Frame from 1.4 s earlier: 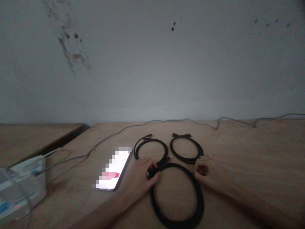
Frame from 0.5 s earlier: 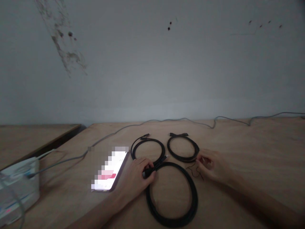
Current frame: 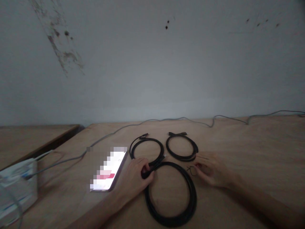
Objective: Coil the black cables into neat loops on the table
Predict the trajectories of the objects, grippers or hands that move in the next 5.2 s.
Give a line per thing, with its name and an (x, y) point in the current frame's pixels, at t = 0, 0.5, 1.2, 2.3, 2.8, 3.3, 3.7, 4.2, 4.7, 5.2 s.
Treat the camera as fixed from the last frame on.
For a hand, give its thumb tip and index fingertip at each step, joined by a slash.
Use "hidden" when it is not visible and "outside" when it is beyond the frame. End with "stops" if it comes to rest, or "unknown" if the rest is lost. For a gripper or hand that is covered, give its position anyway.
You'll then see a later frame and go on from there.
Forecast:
coiled black cable: (171, 194) (171, 196) (178, 199) (168, 194) (169, 192) stops
left hand: (151, 172)/(148, 173) (151, 175)/(140, 185) (154, 166)/(144, 181) (154, 172)/(149, 182) (155, 172)/(146, 185) (154, 173)/(150, 181) (153, 173)/(149, 177) (149, 179)/(142, 183) (151, 175)/(142, 183) (150, 175)/(142, 183)
right hand: (196, 167)/(193, 169) (191, 171)/(195, 176) unknown

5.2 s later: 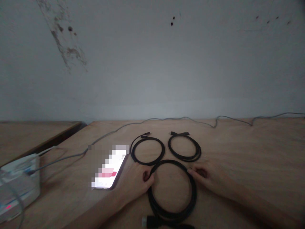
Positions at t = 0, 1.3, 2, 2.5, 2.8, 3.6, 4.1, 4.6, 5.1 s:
right hand: (189, 169)/(198, 179) (196, 176)/(188, 175) (196, 170)/(195, 173) (199, 177)/(189, 172) (199, 174)/(188, 172) (194, 173)/(191, 175) (194, 172)/(194, 174) (200, 177)/(189, 174) (196, 173)/(191, 174)

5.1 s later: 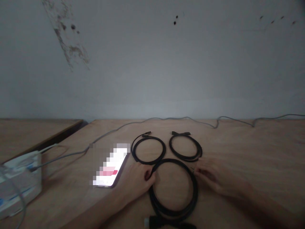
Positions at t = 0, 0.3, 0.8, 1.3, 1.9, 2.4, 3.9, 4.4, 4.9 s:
thin black twist tie: hidden (195, 170) (196, 168) (191, 169) (180, 177) (179, 181) (177, 184) (178, 184) (177, 182)
left hand: (154, 173)/(146, 180) (153, 174)/(145, 179) (154, 173)/(145, 180) (159, 174)/(152, 178) (169, 183)/(171, 173) (172, 192)/(174, 179) (169, 183)/(168, 189) (168, 185)/(167, 193) (165, 179)/(163, 185)
right hand: (197, 173)/(192, 174) (194, 166)/(198, 176) (199, 157)/(201, 165) (192, 168)/(191, 173) (189, 179)/(187, 183) (188, 182)/(188, 188) (188, 183)/(183, 186) (189, 183)/(191, 188) (194, 177)/(194, 182)

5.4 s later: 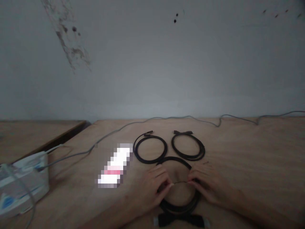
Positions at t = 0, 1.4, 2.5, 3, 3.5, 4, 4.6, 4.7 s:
coiled black cable: (178, 187) (177, 187) (177, 183) (177, 158) (169, 170) (170, 169) (159, 157) (159, 157)
thin black twist tie: (180, 183) (202, 167) hidden hidden hidden hidden hidden hidden
left hand: (171, 183)/(168, 188) (160, 168)/(150, 178) (157, 163)/(152, 171) (139, 146)/(145, 151) (158, 175)/(159, 170) (163, 192)/(164, 189) (147, 175)/(153, 168) (158, 182)/(160, 161)
right hand: (192, 180)/(190, 183) (204, 162)/(202, 164) (185, 163)/(190, 165) (196, 154)/(195, 154) (194, 178)/(185, 176) (200, 167)/(193, 167) (201, 165)/(194, 162) (199, 165)/(192, 157)

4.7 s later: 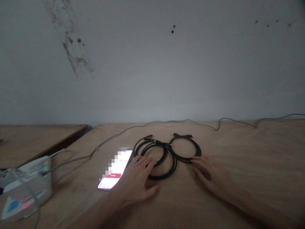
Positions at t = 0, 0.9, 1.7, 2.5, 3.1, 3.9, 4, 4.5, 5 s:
coiled black cable: (159, 162) (154, 154) stops
coiled black cable: (185, 148) (190, 150) (185, 150) (172, 178) (172, 182) (173, 185) stops
left hand: (157, 186)/(159, 166) (153, 167)/(156, 167) (152, 166)/(156, 159) (154, 169)/(152, 164) (153, 169)/(152, 168) (156, 170)/(155, 155) (156, 171)/(156, 155) (158, 171)/(156, 153) (158, 168)/(153, 162)
right hand: (198, 169)/(191, 162) (194, 162)/(194, 163) (199, 163)/(196, 163) (203, 171)/(197, 166) (201, 169)/(198, 167) (194, 172)/(187, 167) (194, 171)/(187, 169) (193, 171)/(187, 170) (194, 172)/(189, 173)

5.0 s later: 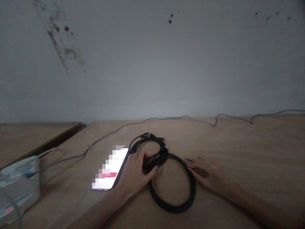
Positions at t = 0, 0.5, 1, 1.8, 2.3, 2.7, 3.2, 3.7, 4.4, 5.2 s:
coiled black cable: (172, 182) (171, 183) (178, 194) (180, 196) stops
left hand: (155, 166)/(149, 160) (152, 166)/(153, 159) (158, 177)/(160, 165) (161, 181)/(162, 169) stops
right hand: (191, 169)/(186, 170) (192, 167)/(187, 168) (192, 165)/(193, 170) (192, 162)/(194, 166) (197, 165)/(190, 163) (198, 172)/(190, 171) (194, 167)/(195, 173) (194, 166)/(195, 176) (198, 172)/(190, 173) (195, 165)/(194, 169)

